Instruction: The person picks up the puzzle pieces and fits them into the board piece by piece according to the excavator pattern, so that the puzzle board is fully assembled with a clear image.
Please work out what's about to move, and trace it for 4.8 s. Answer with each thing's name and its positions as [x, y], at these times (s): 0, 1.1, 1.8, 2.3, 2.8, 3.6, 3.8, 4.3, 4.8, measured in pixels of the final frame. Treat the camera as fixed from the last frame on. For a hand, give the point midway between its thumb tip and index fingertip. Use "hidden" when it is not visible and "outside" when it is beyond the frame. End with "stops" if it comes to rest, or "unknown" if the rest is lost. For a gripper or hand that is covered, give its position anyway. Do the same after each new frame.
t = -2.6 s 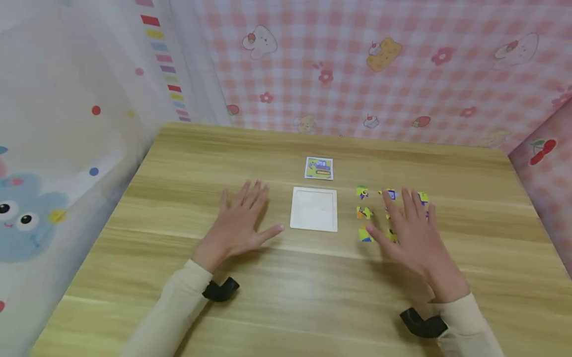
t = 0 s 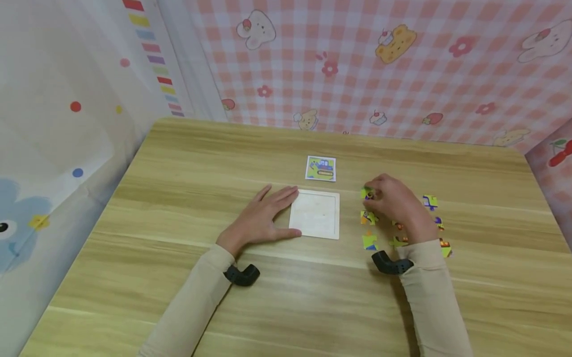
green corner puzzle piece with excavator arm: [367, 193] [368, 193] [365, 191] [315, 198] [303, 200] stops
right hand: [358, 193] [358, 194] [355, 193] [315, 192] [304, 196] [300, 202] stops

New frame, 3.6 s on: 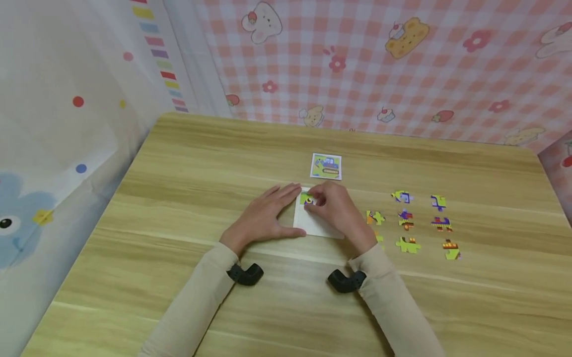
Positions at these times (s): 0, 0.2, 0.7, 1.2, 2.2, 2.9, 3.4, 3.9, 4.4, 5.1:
green puzzle piece with blue cab window: [402, 197] [402, 197] [402, 197] [402, 197] [402, 197] [402, 197] [401, 196] [401, 196] [402, 194] [370, 181]
right hand: [304, 201] [304, 201] [304, 200] [304, 200] [302, 196] [360, 184] [393, 194] [391, 194] [390, 195] [361, 178]

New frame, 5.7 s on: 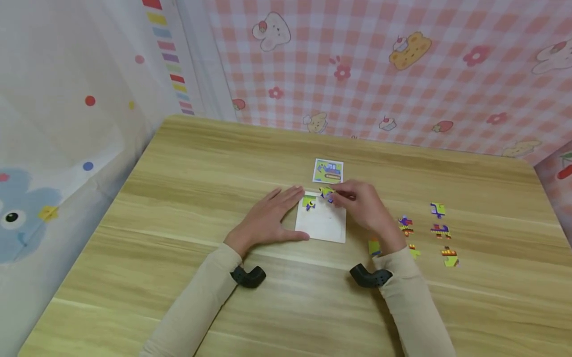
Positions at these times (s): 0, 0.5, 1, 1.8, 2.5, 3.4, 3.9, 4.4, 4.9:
right hand: [327, 193] [322, 197] [321, 197] [321, 197] [320, 197] [319, 203] [319, 202] [319, 202] [335, 185]

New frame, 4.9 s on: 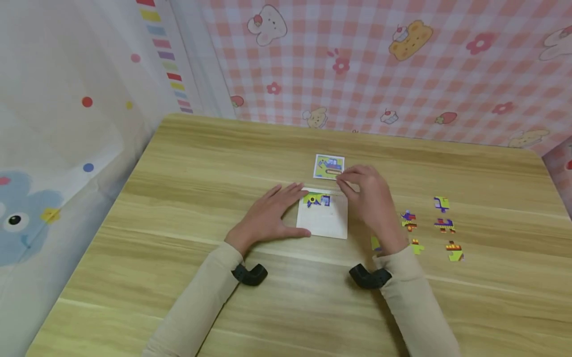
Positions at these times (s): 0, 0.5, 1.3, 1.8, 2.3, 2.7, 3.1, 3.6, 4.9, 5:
green corner puzzle piece with cab rear: [442, 203] [442, 203] [442, 202] [441, 201] [444, 201] [443, 201] [444, 194] [406, 182] [336, 201] [335, 201]
right hand: [336, 182] [412, 183] [431, 201] [431, 201] [433, 200] [434, 197] [438, 190] [401, 177] [335, 196] [335, 196]

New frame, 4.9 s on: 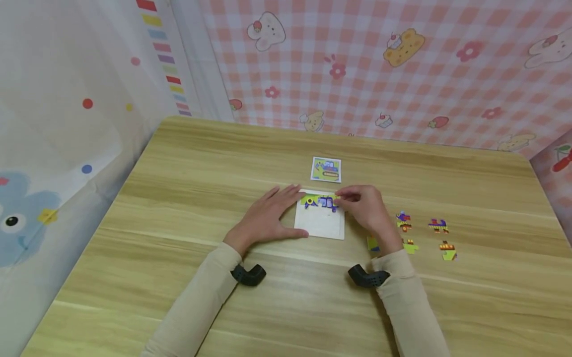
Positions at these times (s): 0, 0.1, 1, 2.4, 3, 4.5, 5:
green and orange puzzle piece: hidden hidden hidden [371, 219] [372, 217] [372, 214] [365, 202]
right hand: [332, 198] [332, 198] [327, 203] [369, 213] [362, 217] [360, 215] [355, 200]

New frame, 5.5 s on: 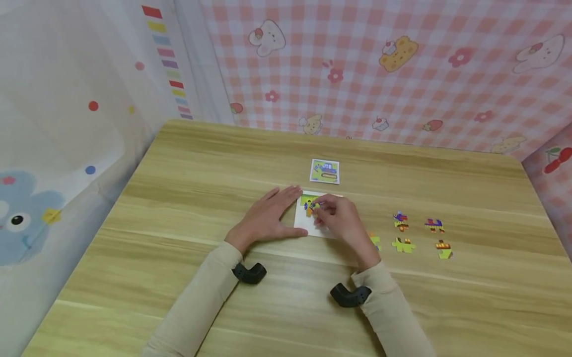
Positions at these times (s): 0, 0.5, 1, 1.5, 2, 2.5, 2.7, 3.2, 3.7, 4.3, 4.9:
right hand: [312, 206] [304, 206] [303, 208] [303, 211] [305, 211] [304, 212] [304, 212] [302, 210] stops

